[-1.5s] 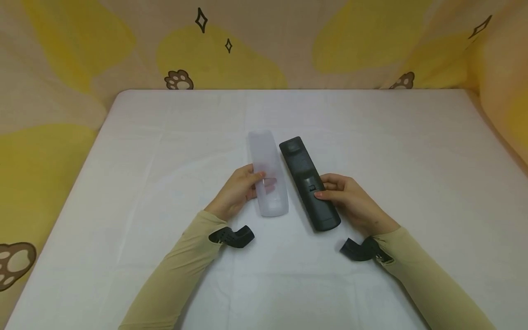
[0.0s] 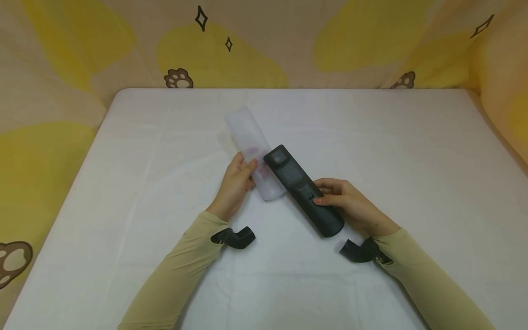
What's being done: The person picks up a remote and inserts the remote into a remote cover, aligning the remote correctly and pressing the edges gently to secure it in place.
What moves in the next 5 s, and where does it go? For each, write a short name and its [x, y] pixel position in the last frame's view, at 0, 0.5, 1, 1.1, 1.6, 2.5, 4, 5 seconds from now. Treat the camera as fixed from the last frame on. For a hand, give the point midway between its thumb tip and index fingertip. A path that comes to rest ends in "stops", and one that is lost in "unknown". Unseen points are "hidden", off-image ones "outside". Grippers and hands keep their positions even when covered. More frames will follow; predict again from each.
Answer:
translucent remote cover: [256, 154] [253, 152] [251, 150] [250, 149] [248, 147] [247, 144] stops

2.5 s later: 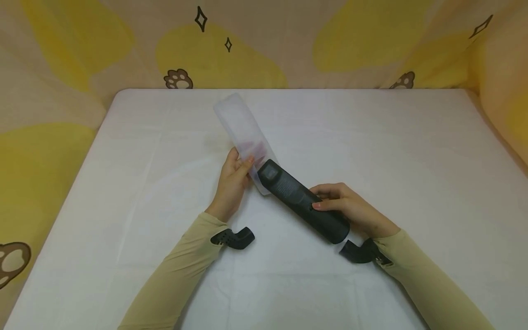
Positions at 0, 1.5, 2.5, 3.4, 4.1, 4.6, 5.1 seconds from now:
left hand: [250, 152] [250, 155] [251, 158] [258, 157] stops

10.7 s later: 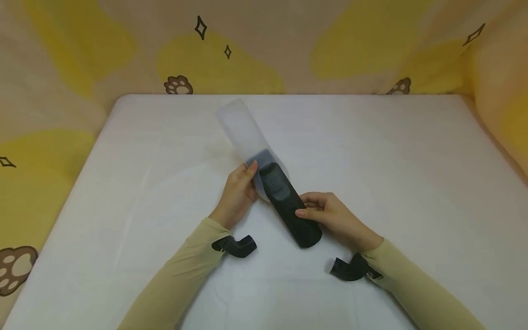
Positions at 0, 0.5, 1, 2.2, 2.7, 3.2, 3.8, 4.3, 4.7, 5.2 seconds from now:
left hand: [257, 163] [256, 161] [257, 161] [258, 163] [262, 164] [263, 164] [265, 165] [267, 166] stops

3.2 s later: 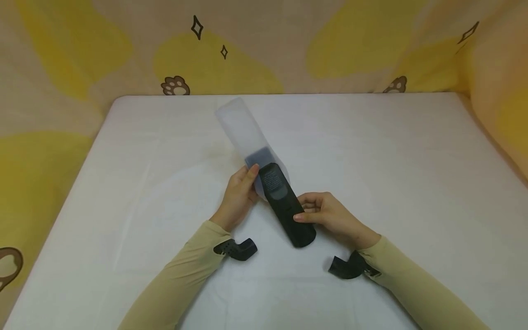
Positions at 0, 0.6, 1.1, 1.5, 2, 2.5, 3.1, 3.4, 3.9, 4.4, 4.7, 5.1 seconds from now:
black remote control: [280, 196] [281, 195] [281, 195] [281, 194] [280, 194] [281, 193] [281, 192] [281, 191] [282, 191] [281, 191] [277, 186] [275, 186]
left hand: [260, 162] [262, 163] [264, 164] [265, 166] [265, 167] [265, 172] [266, 171] [266, 173] [266, 175] [264, 175] [263, 165] [261, 164]

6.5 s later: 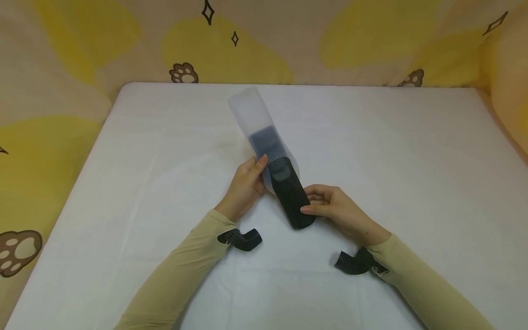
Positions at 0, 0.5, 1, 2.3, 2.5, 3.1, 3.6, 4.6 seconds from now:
translucent remote cover: [264, 141] [263, 140] [264, 141] [268, 144] [270, 145] [270, 146] [266, 149] [267, 152]

